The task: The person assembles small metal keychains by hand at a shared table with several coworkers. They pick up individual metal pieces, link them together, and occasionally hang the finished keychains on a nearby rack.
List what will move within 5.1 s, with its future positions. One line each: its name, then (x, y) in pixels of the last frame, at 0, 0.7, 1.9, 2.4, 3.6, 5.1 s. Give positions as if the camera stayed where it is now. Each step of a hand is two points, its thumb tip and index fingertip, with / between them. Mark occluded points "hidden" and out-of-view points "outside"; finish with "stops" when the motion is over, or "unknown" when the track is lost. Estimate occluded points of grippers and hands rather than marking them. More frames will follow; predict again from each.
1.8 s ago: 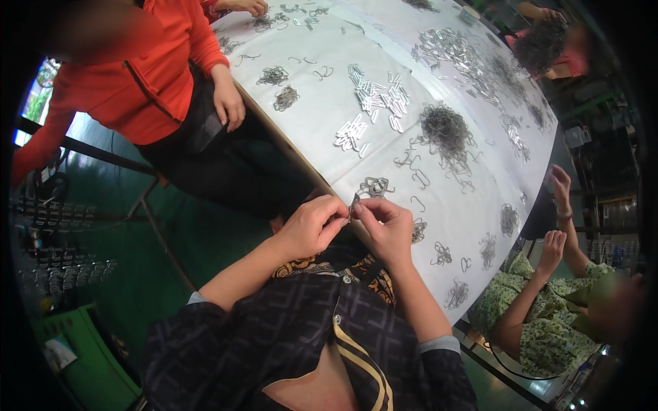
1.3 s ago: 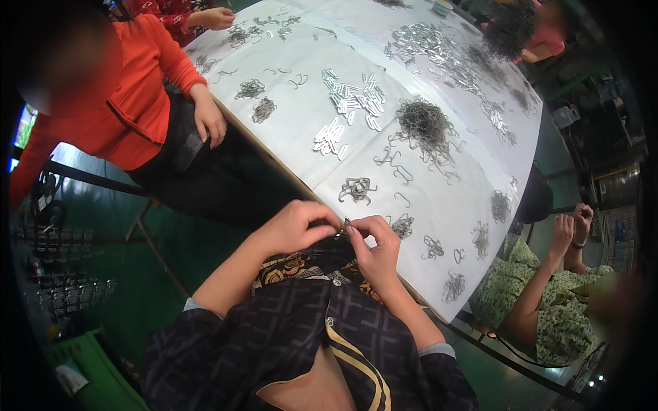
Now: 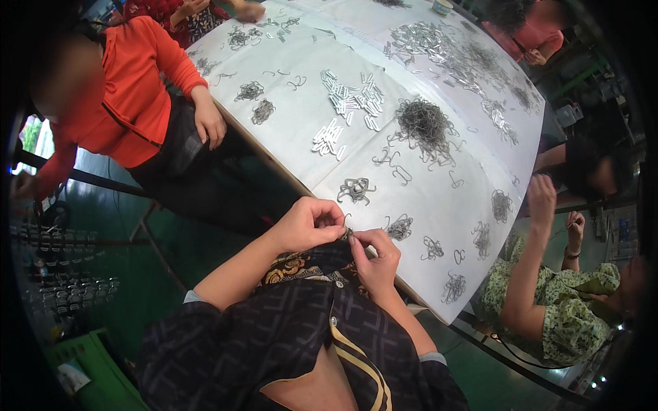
long chain of metal links and hooks: (347, 236) (344, 235) hidden (337, 213) (345, 229) (321, 204)
left hand: (341, 231)/(339, 229) (341, 229)/(341, 227) (330, 228)/(330, 224) (334, 217)/(328, 212) (391, 178)/(390, 176) (312, 196)/(310, 194)
right hand: (353, 238)/(355, 237) (349, 239)/(350, 236) (348, 153)/(350, 154) (344, 205)/(344, 200) (353, 230)/(355, 226) (329, 205)/(330, 201)

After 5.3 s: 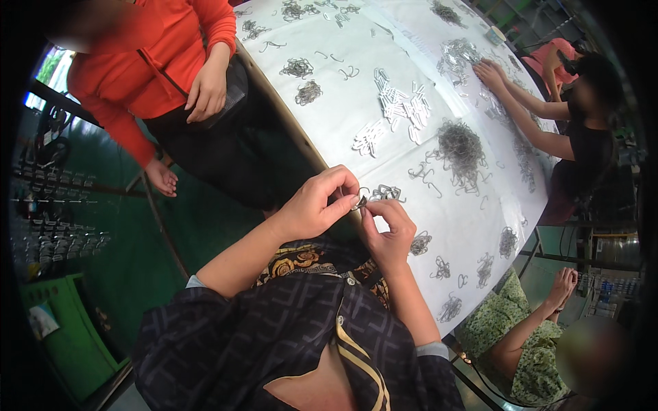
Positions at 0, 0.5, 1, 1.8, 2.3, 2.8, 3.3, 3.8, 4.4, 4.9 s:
long chain of metal links and hooks: (360, 206) (354, 210) (356, 215) (375, 230) (373, 248) (379, 252) (365, 234) (345, 203) (136, 281) (37, 266)
flat oblong metal link: hidden hidden hidden (383, 220) (382, 238) (390, 239) (371, 221) hidden hidden hidden
left hand: (353, 199)/(353, 196) (349, 203)/(352, 200) (347, 213)/(349, 210) (366, 233)/(368, 226) (421, 185)/(421, 185) (424, 182)/(421, 181) (360, 221)/(357, 216) (338, 197)/(339, 192) (40, 158)/(34, 152) unknown
right hand: (366, 210)/(367, 207) (364, 212)/(368, 205) (370, 152)/(377, 152) (384, 227)/(385, 223) (384, 244)/(386, 242) (391, 244)/(394, 242) (372, 227)/(374, 225) (357, 203)/(362, 192) (351, 190)/(360, 159) (354, 190)/(363, 158)

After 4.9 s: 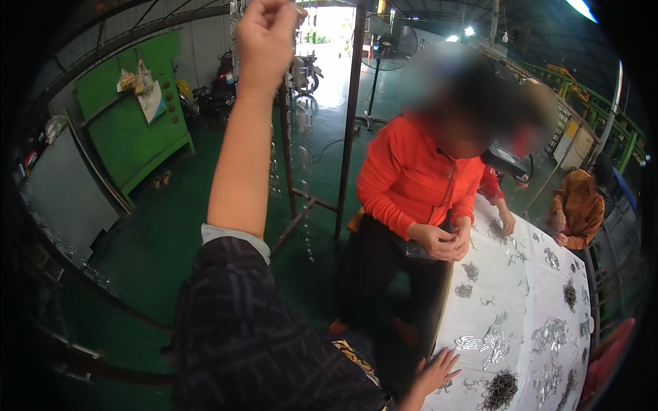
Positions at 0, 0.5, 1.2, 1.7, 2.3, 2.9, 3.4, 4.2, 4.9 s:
long chain of metal links and hooks: (303, 144) (211, 133) hidden hidden hidden hidden hidden hidden hidden
wire S-hook: hidden hidden hidden hidden hidden hidden (464, 362) (458, 353) (449, 347)
left hand: (290, 10)/(290, 8) (202, 6)/(205, 8) outside outside (377, 134)/(376, 129) (464, 379)/(466, 375) (461, 361)/(461, 358) (453, 352)/(454, 350) (442, 353)/(440, 352)
right hand: (422, 363)/(448, 350) (424, 363)/(450, 348) (425, 363)/(451, 347) (425, 363)/(451, 347) (409, 374)/(430, 364) (409, 382)/(430, 379) (410, 382)/(432, 379) (431, 384)/(441, 382) (481, 366)/(481, 368)

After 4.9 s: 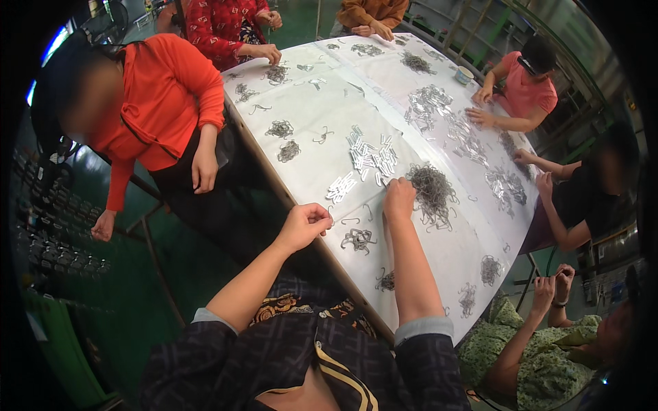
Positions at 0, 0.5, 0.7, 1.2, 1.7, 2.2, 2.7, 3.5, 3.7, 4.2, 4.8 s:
wire S-hook: (330, 211) (349, 213) (348, 218) (345, 218) (332, 214) hidden hidden hidden hidden hidden hidden
flat oblong metal link: hidden (357, 221) (353, 225) (345, 231) (330, 228) (348, 224) (363, 223) (377, 222) (357, 217) hidden hidden
flat oblong metal link: hidden hidden hidden hidden hidden (371, 196) (381, 205) (385, 205) (370, 205) (333, 213) (304, 236)
wire S-hook: hidden hidden hidden hidden hidden hidden hidden (368, 195) (366, 193) (338, 201) (304, 224)
left hand: (330, 221)/(329, 222) (349, 216)/(349, 216) (347, 222)/(347, 222) (342, 219)/(341, 218) (329, 220)/(326, 220) (350, 215)/(349, 213) (361, 216)/(360, 217) (365, 202)/(361, 202) (364, 200)/(361, 201) (333, 200)/(329, 200) (302, 226)/(298, 225)
right hand: (388, 187)/(389, 188) (361, 230)/(360, 227) (356, 232)/(356, 229) (349, 239)/(348, 235) (375, 183)/(381, 183) (373, 198)/(370, 201) (382, 210)/(382, 209) (386, 210)/(386, 209) (372, 211)/(374, 209) (357, 206)/(359, 198) (335, 202)/(337, 201)

